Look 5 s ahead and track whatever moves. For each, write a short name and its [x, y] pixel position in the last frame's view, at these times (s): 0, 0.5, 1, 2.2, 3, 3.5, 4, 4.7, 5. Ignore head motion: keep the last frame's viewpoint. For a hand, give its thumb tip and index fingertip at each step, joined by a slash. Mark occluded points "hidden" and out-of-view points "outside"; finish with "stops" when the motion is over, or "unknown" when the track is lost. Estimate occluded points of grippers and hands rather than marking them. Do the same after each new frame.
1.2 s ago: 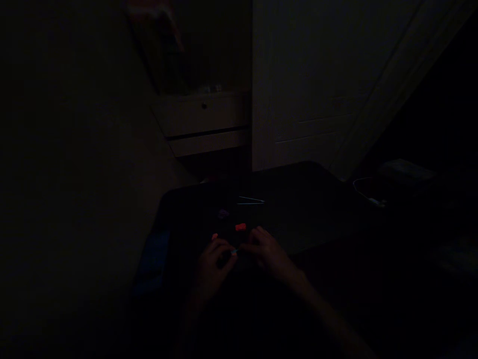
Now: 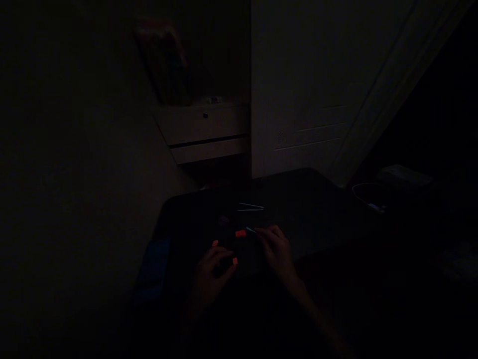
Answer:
thin metal tool: [257, 233] hidden hidden [278, 238] stops
rectangular orange plastic piece: [240, 233] [241, 233] [247, 231] [333, 177] [332, 181] [327, 185] [328, 183] [324, 180] [302, 187]
left hand: [233, 262]/[233, 256] [239, 234]/[243, 229] [245, 229]/[246, 228] [217, 237]/[217, 239] [215, 238]/[216, 240] [216, 238]/[217, 241] [217, 238]/[217, 241] [217, 239]/[217, 241] [222, 237]/[222, 237]
right hand: [261, 235]/[253, 231] [254, 237]/[247, 229] [249, 236]/[246, 230] [330, 177]/[328, 178] [332, 181]/[332, 179] [328, 186]/[330, 189] [328, 183]/[329, 186] [324, 180]/[322, 182] [305, 187]/[302, 187]

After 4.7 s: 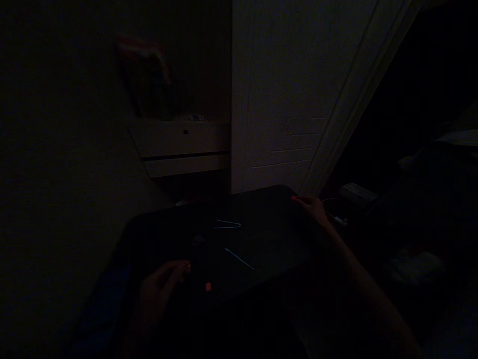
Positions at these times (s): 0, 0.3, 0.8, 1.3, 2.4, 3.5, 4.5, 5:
rectangular orange plastic piece: [294, 198] [275, 206] [206, 252] [202, 260] [201, 261] [201, 263] stops
left hand: [186, 264]/[188, 266] [193, 262]/[194, 262] [200, 261]/[200, 252] [199, 264]/[200, 262] [200, 264]/[201, 262] [198, 263]/[197, 258] [202, 266]/[199, 261] [201, 266]/[198, 260]
right hand: [294, 199]/[293, 200] [277, 206]/[275, 205] [209, 249]/[207, 252] [201, 266]/[200, 259] [203, 265]/[199, 259] [208, 270]/[200, 263] [210, 272]/[199, 263] [204, 272]/[197, 261]

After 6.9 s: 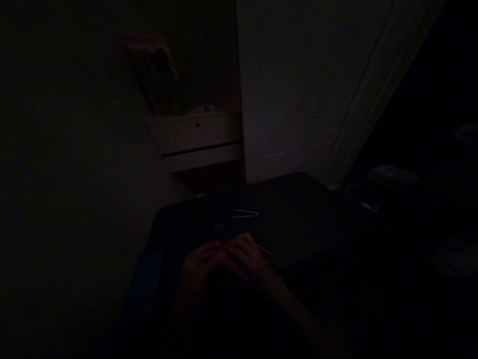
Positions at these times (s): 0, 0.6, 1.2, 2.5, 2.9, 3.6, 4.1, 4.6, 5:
left hand: [225, 254]/[220, 244] [228, 254]/[224, 250] [228, 254]/[224, 251] [230, 254]/[227, 252] [230, 255]/[227, 252] [229, 255]/[226, 252] [229, 252]/[228, 248] [226, 254]/[224, 250] [230, 252]/[226, 247]
right hand: [225, 260]/[219, 251] [227, 256]/[223, 248] [226, 257]/[221, 246] [229, 256]/[222, 247] [227, 258]/[222, 246] [224, 260]/[220, 246] [225, 258]/[222, 245] [223, 263]/[219, 247] [225, 257]/[222, 238]

